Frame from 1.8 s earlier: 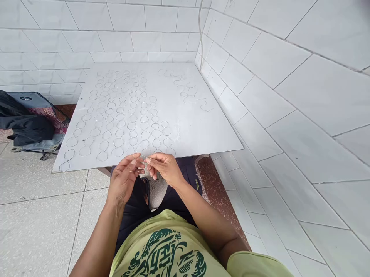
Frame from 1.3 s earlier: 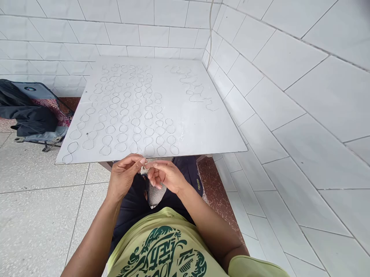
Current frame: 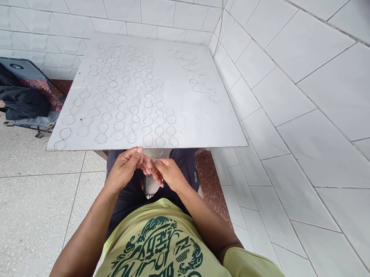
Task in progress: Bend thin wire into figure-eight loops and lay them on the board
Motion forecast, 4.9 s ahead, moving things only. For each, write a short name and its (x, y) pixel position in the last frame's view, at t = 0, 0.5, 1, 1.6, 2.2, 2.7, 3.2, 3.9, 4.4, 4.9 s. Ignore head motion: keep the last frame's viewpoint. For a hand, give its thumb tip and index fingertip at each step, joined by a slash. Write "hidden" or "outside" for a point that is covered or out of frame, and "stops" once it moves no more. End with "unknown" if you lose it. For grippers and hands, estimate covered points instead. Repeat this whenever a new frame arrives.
thin bent metal wire: (150, 159) (148, 160) (142, 160) (145, 163) (151, 159) (154, 159) (153, 158) (148, 162) (145, 164) (143, 166)
left hand: (143, 149)/(141, 165) (137, 148)/(137, 163) (139, 144)/(136, 161) (145, 149)/(142, 162) (146, 140)/(154, 149) (144, 146)/(149, 148) (148, 142)/(154, 148) (147, 138)/(149, 152) (144, 151)/(147, 156) (144, 155)/(144, 156)
right hand: (150, 158)/(151, 171) (152, 156)/(150, 170) (147, 170)/(141, 169) (147, 175)/(140, 174) (149, 165)/(146, 170) (151, 165)/(148, 170) (150, 165)/(147, 170) (148, 170)/(145, 174) (145, 172)/(144, 179) (142, 173)/(141, 180)

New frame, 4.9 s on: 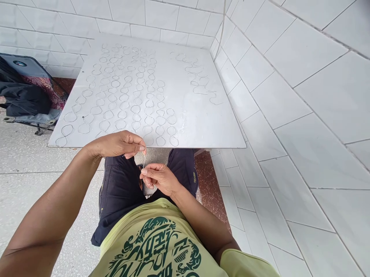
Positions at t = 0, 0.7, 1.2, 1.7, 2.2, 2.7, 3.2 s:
thin bent metal wire: (144, 163) (148, 162) (147, 161) (145, 161) (147, 167) (145, 164) (153, 157)
left hand: (146, 152)/(145, 154) (149, 146)/(153, 153) (147, 145)/(151, 154) (145, 144)/(149, 154) (144, 139)/(147, 151) (147, 139)/(151, 148) (137, 132)/(148, 137)
right hand: (143, 170)/(142, 178) (148, 166)/(146, 172) (147, 166)/(145, 172) (145, 167)/(143, 171) (160, 163)/(155, 166) (157, 160)/(153, 168) (166, 154)/(160, 161)

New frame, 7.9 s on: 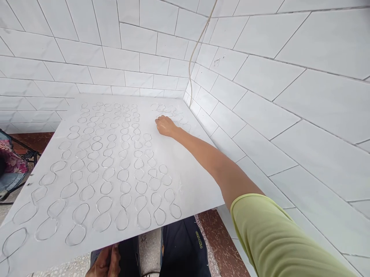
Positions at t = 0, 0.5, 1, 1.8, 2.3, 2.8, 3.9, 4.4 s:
thin figure-eight wire: hidden (148, 137) (170, 153) (146, 254) (151, 250) (152, 250) (157, 270) (152, 266)
right hand: (158, 128)/(156, 129) (151, 136)/(149, 136) (176, 153)/(170, 151) (155, 245)/(154, 252) (156, 230)/(156, 238) (162, 235)/(160, 238) outside/(156, 258) (157, 269)/(153, 258)

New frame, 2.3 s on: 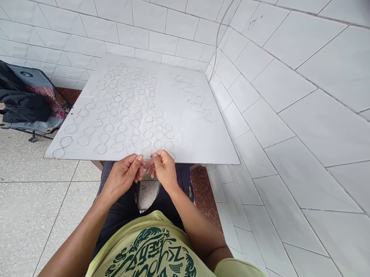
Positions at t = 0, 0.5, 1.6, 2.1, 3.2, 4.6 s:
thin figure-eight wire: (147, 162) (148, 160) (149, 171) (147, 171) stops
left hand: (143, 157)/(145, 167) (140, 157)/(144, 158) (147, 164)/(149, 167) (146, 168)/(147, 166) (141, 165)/(144, 167) (137, 157)/(129, 176)
right hand: (153, 153)/(152, 159) (156, 153)/(154, 158) (156, 174)/(149, 168) (149, 173)/(148, 169) (161, 172)/(147, 175) (147, 180)/(144, 181)

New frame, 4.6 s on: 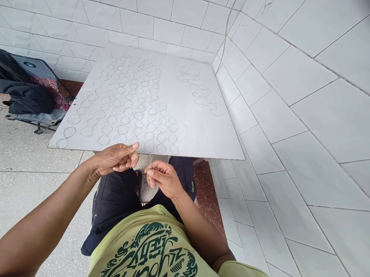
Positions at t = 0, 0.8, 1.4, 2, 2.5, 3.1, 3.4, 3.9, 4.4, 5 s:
thin figure-eight wire: (149, 159) (151, 158) (150, 169) (150, 164) (147, 165) (142, 172) (142, 171) (143, 172) (144, 169) (143, 173)
left hand: (140, 147)/(131, 167) (146, 153)/(144, 159) (147, 159)/(147, 159) (146, 166)/(149, 164) (142, 165)/(146, 165) (139, 161)/(142, 163) (140, 159)/(143, 161) (143, 163)/(146, 164) (131, 153)/(147, 154) (144, 160)/(148, 164)
right hand: (149, 171)/(147, 172) (166, 159)/(150, 168) (154, 166)/(153, 177) (150, 166)/(150, 179) (150, 164)/(148, 177) (155, 166)/(148, 172) (154, 166)/(147, 173) (154, 168)/(147, 176) (160, 166)/(153, 173) (158, 168)/(150, 175)

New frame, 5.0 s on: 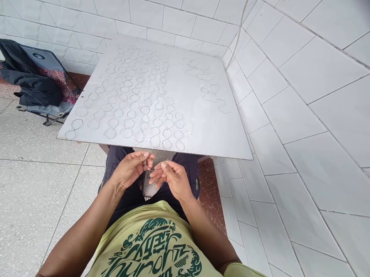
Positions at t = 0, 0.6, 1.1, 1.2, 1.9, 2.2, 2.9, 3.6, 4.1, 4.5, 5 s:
thin figure-eight wire: (149, 167) (149, 167) (152, 164) (155, 163) (191, 132) (195, 115) (195, 79) hidden hidden hidden hidden
thin figure-eight wire: hidden hidden hidden hidden hidden hidden hidden hidden (169, 94) (172, 88) (176, 120)
left hand: (149, 154)/(154, 158) (152, 151)/(151, 158) (154, 147)/(158, 152) (152, 146)/(159, 151) (123, 157)/(123, 158) (120, 156)/(119, 156) (122, 155)/(121, 156) (124, 154)/(123, 156) (124, 154)/(124, 156) (121, 156)/(121, 157) (142, 150)/(142, 144)
right hand: (163, 163)/(155, 169) (160, 164)/(153, 170) (166, 161)/(158, 166) (169, 160)/(161, 164) (201, 123)/(194, 129) (202, 111)/(197, 116) (195, 76)/(194, 73) (197, 78)/(196, 77) (169, 96)/(171, 92) (175, 91)/(176, 90) (181, 115)/(178, 119)

